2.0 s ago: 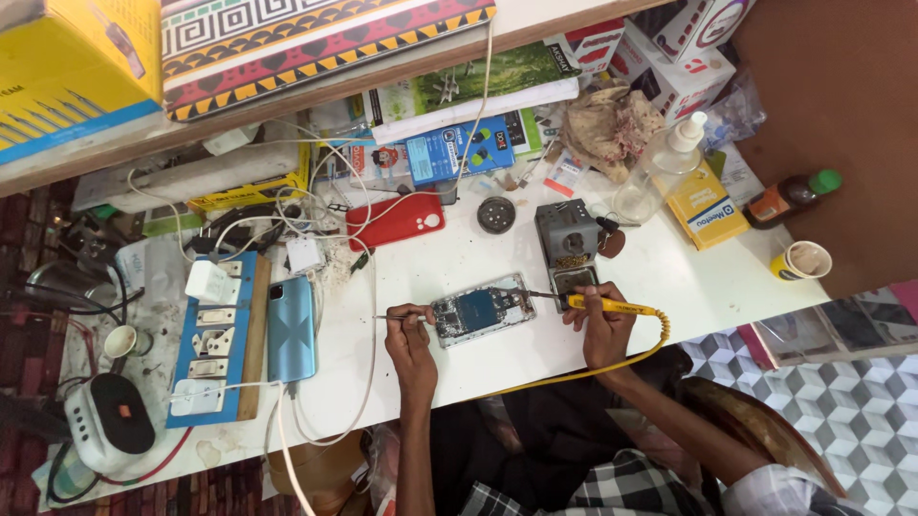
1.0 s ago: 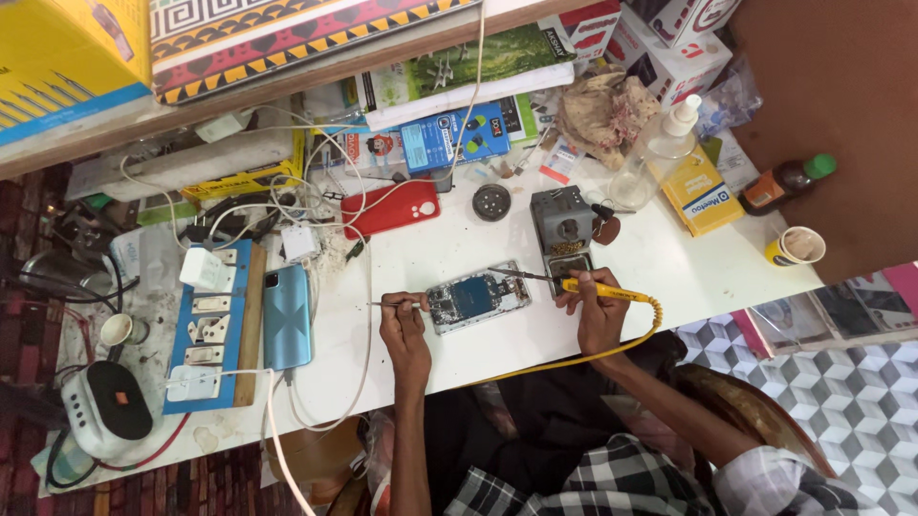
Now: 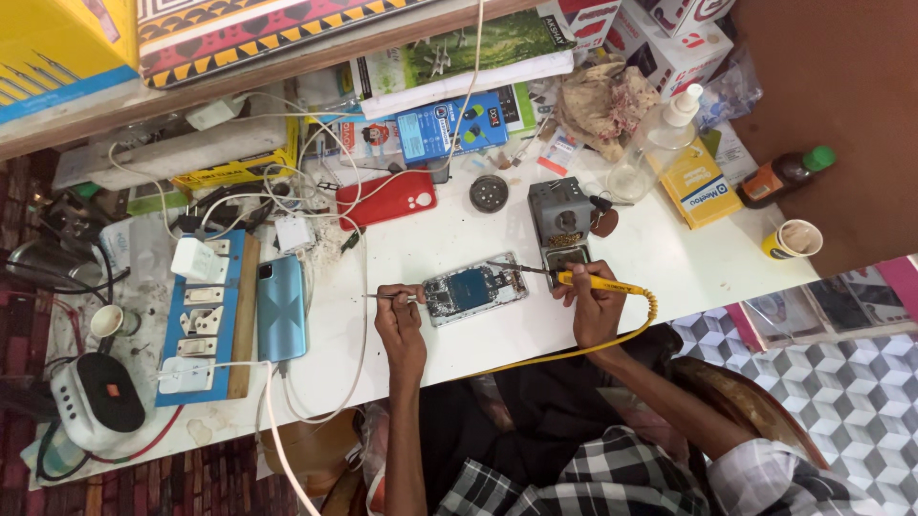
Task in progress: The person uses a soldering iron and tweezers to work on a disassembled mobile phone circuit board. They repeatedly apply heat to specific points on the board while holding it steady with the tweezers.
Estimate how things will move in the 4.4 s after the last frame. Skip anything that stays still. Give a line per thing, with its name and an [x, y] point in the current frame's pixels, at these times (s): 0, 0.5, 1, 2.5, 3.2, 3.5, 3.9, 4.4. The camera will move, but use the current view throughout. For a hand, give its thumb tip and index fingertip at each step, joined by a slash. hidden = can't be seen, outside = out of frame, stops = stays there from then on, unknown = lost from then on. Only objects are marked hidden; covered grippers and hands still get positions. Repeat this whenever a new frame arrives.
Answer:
right hand: [580, 266]/[567, 273] [576, 269]/[566, 273] [567, 279]/[569, 264] [576, 292]/[573, 280] [588, 268]/[575, 277] [588, 271]/[576, 279] stops

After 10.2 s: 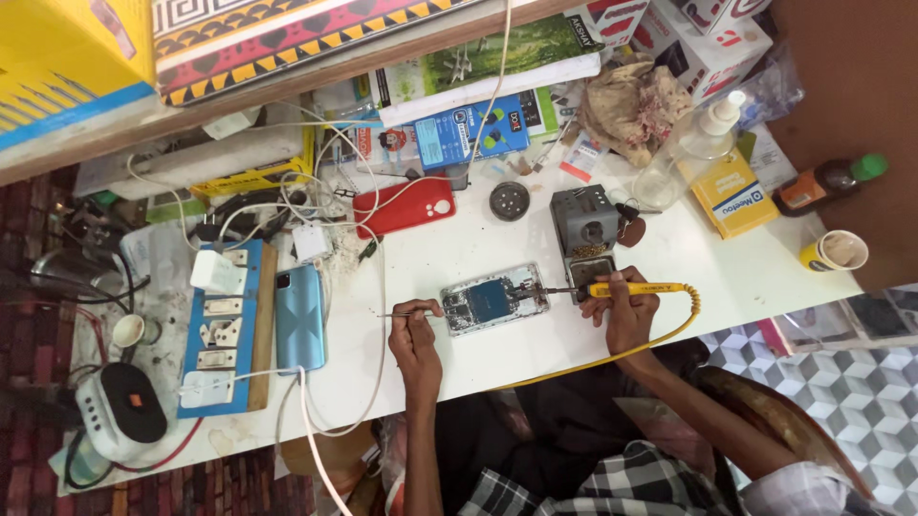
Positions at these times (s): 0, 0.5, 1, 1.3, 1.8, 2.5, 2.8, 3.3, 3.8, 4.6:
left hand: [417, 310]/[430, 307] [419, 308]/[431, 304] [417, 305]/[430, 304] [415, 306]/[429, 303] [415, 305]/[426, 304] [417, 308]/[427, 305] [417, 307]/[430, 307] [417, 307]/[430, 304] [413, 305]/[424, 303] [400, 304]/[412, 298]
right hand: [617, 272]/[601, 285] [621, 276]/[606, 292] [618, 275]/[605, 292] [631, 280]/[621, 290] [621, 275]/[605, 292] [622, 275]/[605, 292] [621, 275]/[603, 292] [619, 275]/[604, 290] [620, 275]/[602, 292] [629, 276]/[615, 292]

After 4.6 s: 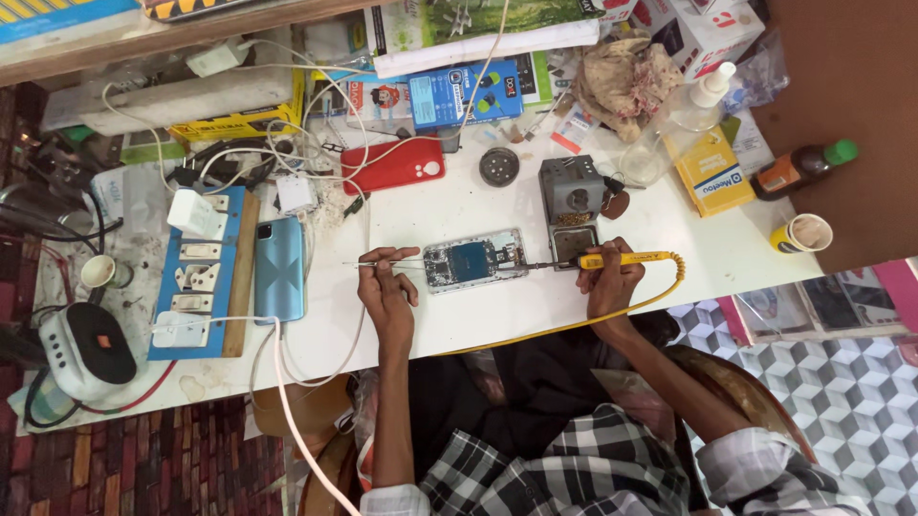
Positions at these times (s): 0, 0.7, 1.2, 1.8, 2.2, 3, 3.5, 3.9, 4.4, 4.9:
yellow soldering iron: [588, 262] [588, 260] [583, 260] [583, 259] [581, 257] [583, 261] [579, 258] [575, 256] [562, 266] [590, 255]
right hand: [609, 242]/[594, 258] [610, 240]/[591, 256] [607, 238]/[586, 254] [602, 239]/[583, 255] [604, 237]/[582, 251] [606, 240]/[586, 256] [599, 236]/[580, 255] [589, 237]/[577, 257] [554, 272]/[561, 257] [603, 239]/[587, 251]

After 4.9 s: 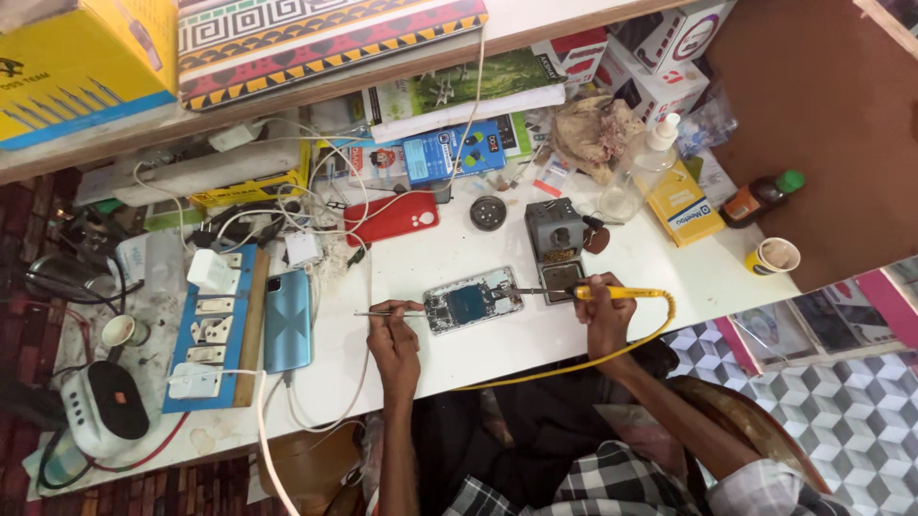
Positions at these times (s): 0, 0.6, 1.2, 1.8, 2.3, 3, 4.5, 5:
yellow soldering iron: [585, 292] [577, 293] [578, 293] [578, 290] [575, 289] [575, 291] [572, 303] [571, 304]
metal tweezers: [390, 314] [380, 313] [431, 288] [438, 321] [450, 303] [425, 325] [418, 309] [436, 317]
left hand: [396, 308]/[404, 307] [380, 309]/[392, 306] [448, 303]/[435, 281] [458, 328]/[431, 336] [474, 309]/[431, 311] [421, 313]/[436, 313] [405, 304]/[406, 294] [424, 313]/[426, 304]
right hand: [595, 276]/[582, 289] [589, 278]/[575, 290] [591, 278]/[579, 287] [591, 275]/[579, 284] [588, 276]/[577, 283] [586, 277]/[577, 286] [579, 284]/[580, 298] [576, 286]/[578, 302]

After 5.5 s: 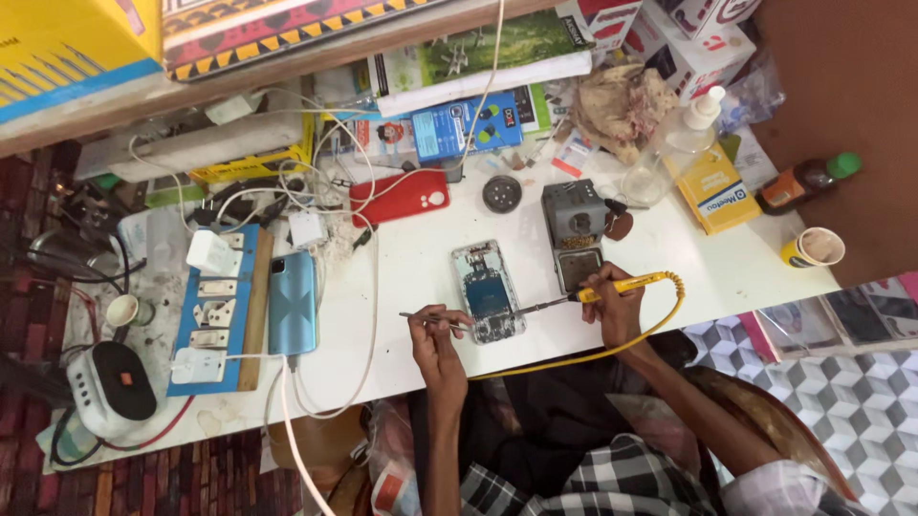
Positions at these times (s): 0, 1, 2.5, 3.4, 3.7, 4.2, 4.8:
yellow soldering iron: [588, 295] [590, 293] [601, 281] [596, 287] stops
left hand: [441, 317]/[444, 310] [440, 330]/[453, 326] [447, 328]/[452, 322] stops
right hand: [593, 273]/[595, 290] [596, 273]/[596, 291] [617, 262]/[603, 281] [615, 266]/[597, 283] stops

